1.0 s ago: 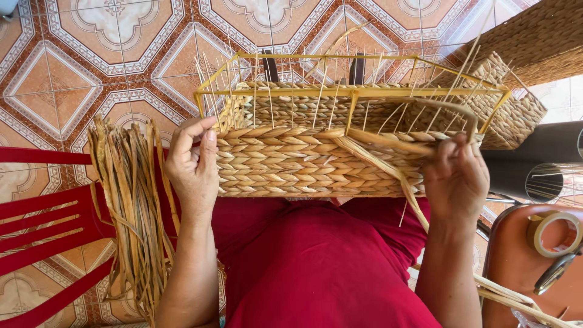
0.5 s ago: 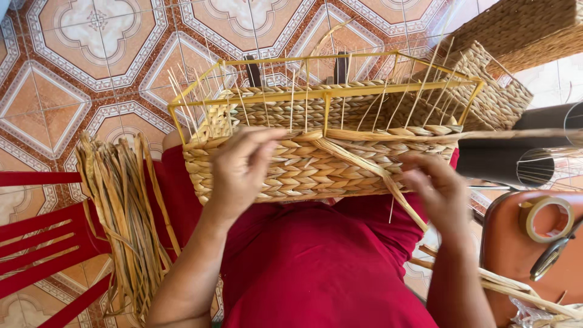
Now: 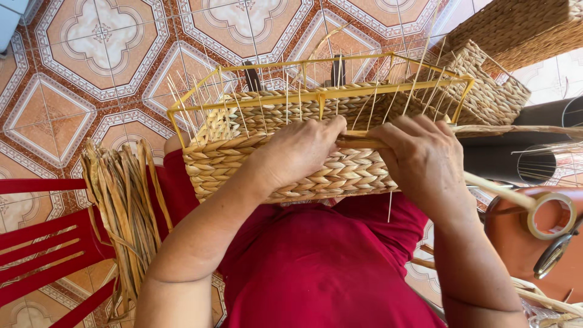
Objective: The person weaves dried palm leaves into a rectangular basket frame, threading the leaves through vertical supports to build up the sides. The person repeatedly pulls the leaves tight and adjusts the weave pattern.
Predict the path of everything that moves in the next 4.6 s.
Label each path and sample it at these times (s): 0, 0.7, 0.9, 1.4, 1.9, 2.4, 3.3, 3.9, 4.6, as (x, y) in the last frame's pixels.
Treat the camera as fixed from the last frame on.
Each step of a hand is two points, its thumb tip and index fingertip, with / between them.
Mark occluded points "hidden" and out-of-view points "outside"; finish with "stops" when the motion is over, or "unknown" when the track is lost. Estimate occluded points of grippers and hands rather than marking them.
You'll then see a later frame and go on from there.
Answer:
long tan dried leaf strand: (455, 131) (448, 149) (384, 185) (376, 194) (356, 167) (400, 140) (434, 146) (411, 168) (459, 149)
long pale dried leaf strand: (465, 177) (430, 158) (421, 168) (394, 153) (388, 164) (348, 158) (420, 143) (439, 177) (400, 198)
left hand: (327, 143)/(332, 135) (324, 141)/(327, 131) (329, 137)/(330, 132) (331, 133)/(339, 128) (336, 135)/(336, 127) (335, 138)/(337, 131) (347, 138)/(352, 132) (335, 127)/(337, 125) (348, 125)/(353, 119)
right hand: (374, 146)/(376, 134) (332, 124)/(340, 117) (357, 149)/(358, 144) (370, 155)/(379, 132) (350, 172)/(354, 157) (346, 158)/(351, 123) (398, 136)/(387, 130) (374, 114)/(370, 114) (422, 137)/(430, 132)

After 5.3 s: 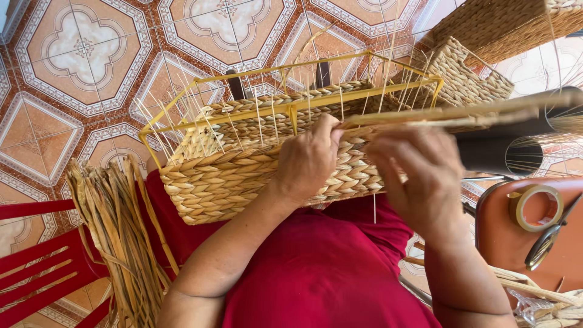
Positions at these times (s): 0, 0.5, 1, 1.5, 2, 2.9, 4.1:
long tan dried leaf strand: (446, 115) (452, 90) (378, 181) (375, 192) (375, 192) (465, 167) (419, 163)
long pale dried leaf strand: (437, 126) (380, 161) (474, 144) (474, 159) (446, 167) (503, 153) (453, 155)
left hand: (341, 128)/(334, 131) (334, 134)/(336, 132) (349, 138)/(356, 132) (322, 143)/(327, 117) (155, 176)/(156, 156) (351, 138)/(347, 134) (366, 128)/(370, 128)
right hand: (365, 152)/(368, 139) (380, 125)/(373, 126) (390, 139)/(398, 132) (399, 135)/(418, 128) (430, 153)/(426, 151) (408, 151)/(413, 147) (405, 146)/(408, 136)

